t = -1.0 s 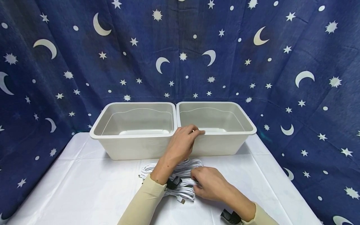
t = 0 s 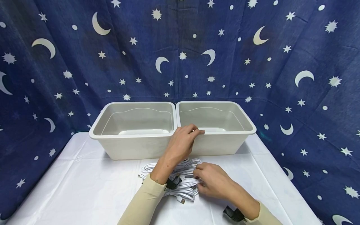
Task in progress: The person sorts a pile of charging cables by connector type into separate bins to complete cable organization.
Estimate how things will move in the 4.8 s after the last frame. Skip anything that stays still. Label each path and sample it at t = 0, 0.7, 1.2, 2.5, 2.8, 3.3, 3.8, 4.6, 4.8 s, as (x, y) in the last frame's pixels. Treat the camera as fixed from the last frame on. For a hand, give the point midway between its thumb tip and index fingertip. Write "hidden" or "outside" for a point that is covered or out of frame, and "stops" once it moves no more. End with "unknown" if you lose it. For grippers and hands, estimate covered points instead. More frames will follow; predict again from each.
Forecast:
small coiled white charging cable: (188, 182) (201, 173) (208, 163) (215, 131) (215, 126) (212, 121) hidden hidden hidden
right hand: (201, 184) (213, 172) (220, 162) (226, 132) (226, 127) (222, 122) (222, 122) (219, 126) (218, 128)

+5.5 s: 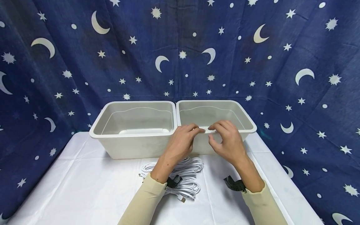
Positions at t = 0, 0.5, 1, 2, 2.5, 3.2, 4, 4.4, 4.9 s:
thick coiled white charging cable: (178, 192) (178, 192) (178, 192) (178, 192) (178, 192) (169, 192) (170, 197) (172, 198) (182, 195)
right hand: (212, 133) (208, 144) (204, 156) (186, 186) (179, 194) (172, 196) (180, 197) (184, 195) (197, 190)

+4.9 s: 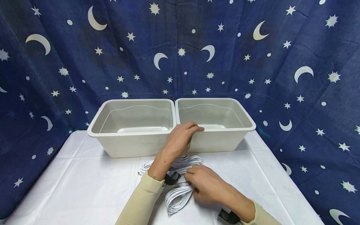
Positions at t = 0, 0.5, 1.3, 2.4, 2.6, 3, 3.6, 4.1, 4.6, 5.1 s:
thick coiled white charging cable: (182, 193) (190, 187) (203, 166) (215, 136) (215, 130) (215, 123) (213, 116) (212, 119) (211, 119) hidden
right hand: (196, 188) (204, 183) (217, 165) (227, 138) (227, 132) (226, 124) (225, 118) (223, 120) stops

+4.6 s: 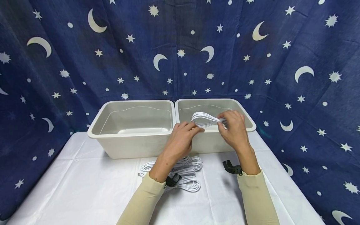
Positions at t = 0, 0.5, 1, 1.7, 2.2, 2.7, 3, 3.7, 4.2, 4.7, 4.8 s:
right hand: (220, 120) (221, 120) (222, 124) (210, 135) (203, 149) (190, 159) (185, 163) (175, 166) (172, 167) (174, 171) (174, 170)

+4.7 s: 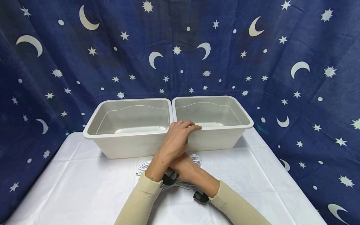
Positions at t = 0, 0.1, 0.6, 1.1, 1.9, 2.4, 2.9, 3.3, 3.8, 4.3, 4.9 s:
coiled white charging cable: hidden hidden (174, 163) (177, 161) (192, 161) (202, 153) (210, 140) (213, 127) (211, 120) (208, 119) hidden
right hand: (172, 169) (172, 169) (174, 165) (182, 164) (202, 157) (213, 150) (221, 139) (224, 127) (221, 120) (218, 119) (216, 123)

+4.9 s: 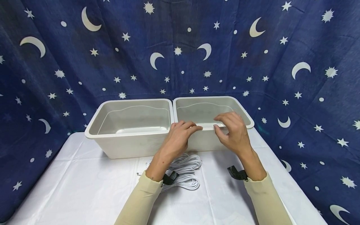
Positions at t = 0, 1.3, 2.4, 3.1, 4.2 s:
looped white charging cable: (183, 182) (183, 182) (183, 182) (175, 185) (175, 191)
right hand: (217, 123) (195, 160) (181, 186) (179, 189) (184, 187)

